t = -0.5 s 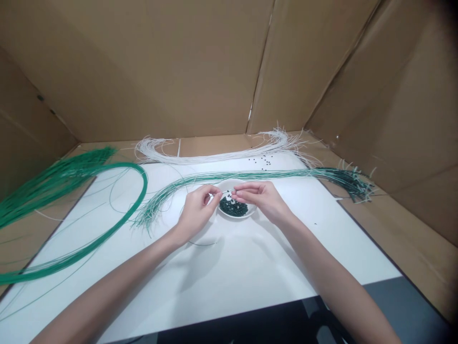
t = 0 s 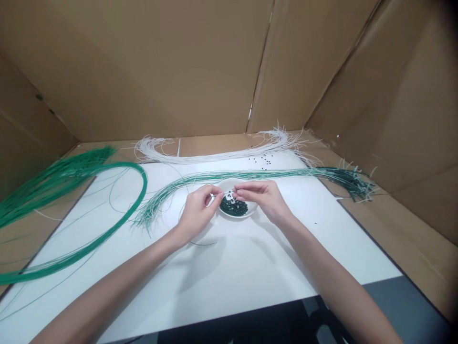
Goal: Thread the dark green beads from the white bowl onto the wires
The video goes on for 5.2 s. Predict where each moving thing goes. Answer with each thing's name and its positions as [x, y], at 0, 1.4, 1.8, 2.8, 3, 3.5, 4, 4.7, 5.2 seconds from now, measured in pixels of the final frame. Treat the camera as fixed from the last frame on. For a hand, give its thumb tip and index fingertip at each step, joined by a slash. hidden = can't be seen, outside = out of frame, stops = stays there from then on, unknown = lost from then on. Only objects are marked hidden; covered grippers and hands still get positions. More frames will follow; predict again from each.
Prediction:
right hand: [239, 193]/[235, 187] [239, 192]/[235, 188] [237, 195]/[233, 190] [234, 197]/[231, 197] [235, 196]/[232, 191] [241, 187]/[238, 187] [241, 189]/[236, 185] [242, 186]/[238, 188] [243, 184]/[240, 189]

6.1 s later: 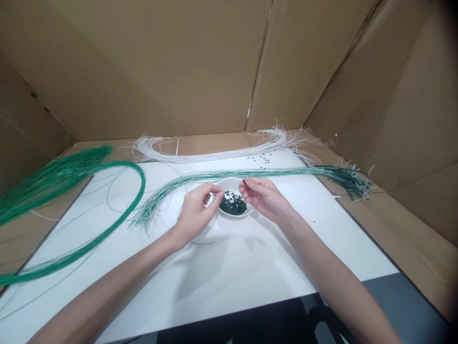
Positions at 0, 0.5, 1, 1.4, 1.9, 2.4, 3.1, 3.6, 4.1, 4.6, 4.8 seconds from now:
dark green bead: [244, 180] [264, 161] hidden hidden hidden hidden hidden hidden hidden hidden hidden
right hand: [244, 180]/[241, 186] [264, 162]/[264, 164] [266, 160]/[265, 157] [236, 190]/[236, 187] [242, 194]/[241, 189] [243, 194]/[245, 187] [243, 195]/[245, 190] [243, 194]/[244, 191] [243, 198]/[241, 197] [242, 199]/[242, 183] [243, 199]/[242, 184]

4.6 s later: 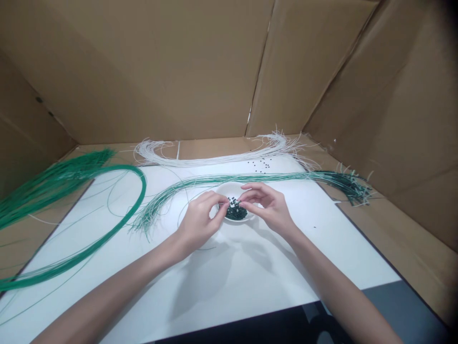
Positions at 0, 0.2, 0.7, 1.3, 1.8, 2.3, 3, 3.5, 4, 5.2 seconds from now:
thin green and white beading wire: [189, 202] [189, 202] [190, 204] [183, 194] [184, 197] [187, 194] [188, 196] [188, 196] [188, 197] [189, 200]
left hand: [226, 206]/[229, 207] [226, 206]/[229, 207] [227, 207]/[231, 210] [217, 195]/[217, 198] [221, 197]/[220, 200] [225, 199]/[226, 201] [225, 201]/[228, 204] stops
right hand: [243, 205]/[242, 188] [244, 204]/[243, 189] [240, 207]/[236, 194] [239, 215]/[232, 214] [239, 197]/[233, 197] [247, 196]/[243, 190] [244, 199]/[242, 195] [244, 200]/[242, 195] [244, 200]/[242, 195] [242, 202]/[238, 197]

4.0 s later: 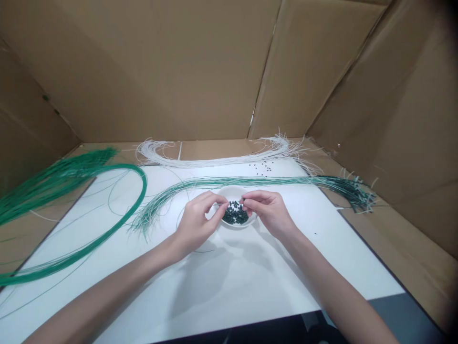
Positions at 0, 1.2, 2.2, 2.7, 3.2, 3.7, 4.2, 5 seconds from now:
thin green and white beading wire: [188, 199] [188, 201] [188, 202] [190, 201] [192, 206] [197, 213] [190, 210] [181, 212]
left hand: [226, 206]/[229, 207] [226, 207]/[229, 209] [225, 207]/[228, 209] [223, 205]/[224, 208] [229, 214]/[234, 203] [232, 219]/[236, 218] [196, 210]/[209, 197] [206, 195]/[211, 196]
right hand: [244, 203]/[242, 198] [241, 205]/[238, 201] [239, 207]/[239, 204] [241, 204]/[238, 205] [240, 210]/[238, 213] [256, 207]/[256, 210] [256, 196]/[259, 197] [257, 191]/[259, 192]

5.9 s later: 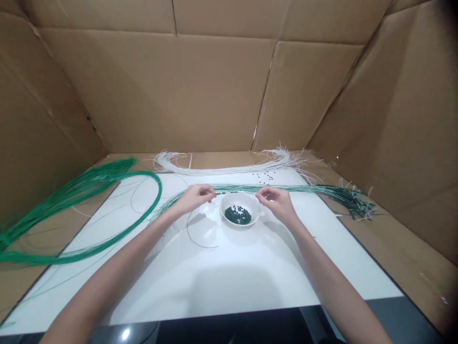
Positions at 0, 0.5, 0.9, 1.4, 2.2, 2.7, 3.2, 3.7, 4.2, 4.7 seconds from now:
thin green and white beading wire: [192, 212] [192, 211] [192, 211] [192, 210] [192, 211] [192, 211] [191, 209] [191, 207] [192, 201] [194, 200]
left hand: [211, 196]/[213, 200] [214, 194]/[216, 197] [214, 197]/[216, 200] [211, 191]/[217, 197] [209, 198]/[219, 194] [211, 198]/[220, 195] [211, 190]/[217, 194] [209, 187]/[215, 193] [232, 207]/[234, 209] [228, 199]/[228, 204]
right hand: [258, 196]/[258, 197] [258, 195]/[259, 197] [258, 195]/[260, 197] [260, 193]/[261, 195] [262, 192]/[263, 195] [261, 193]/[262, 195] [260, 192]/[261, 195] [261, 192]/[261, 195] [244, 207]/[242, 210] [249, 199]/[244, 200]

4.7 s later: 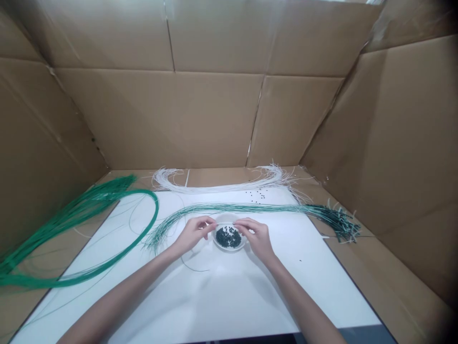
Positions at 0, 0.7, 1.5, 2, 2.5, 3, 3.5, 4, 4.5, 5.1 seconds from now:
left hand: [218, 225]/[218, 229] [219, 227]/[221, 229] [225, 227]/[228, 230] [227, 223]/[229, 226] [226, 220]/[230, 220] [231, 226]/[235, 229] [229, 230]/[231, 239] [230, 230]/[232, 234] [229, 234]/[236, 229] [218, 230]/[216, 212]
right hand: [237, 226]/[233, 226] [237, 225]/[233, 219] [239, 222]/[238, 222] [232, 227]/[228, 225] [229, 233]/[222, 221] [236, 228]/[230, 226] [237, 229]/[232, 231] [237, 230]/[231, 229] [234, 229]/[233, 230] [249, 215]/[248, 214]

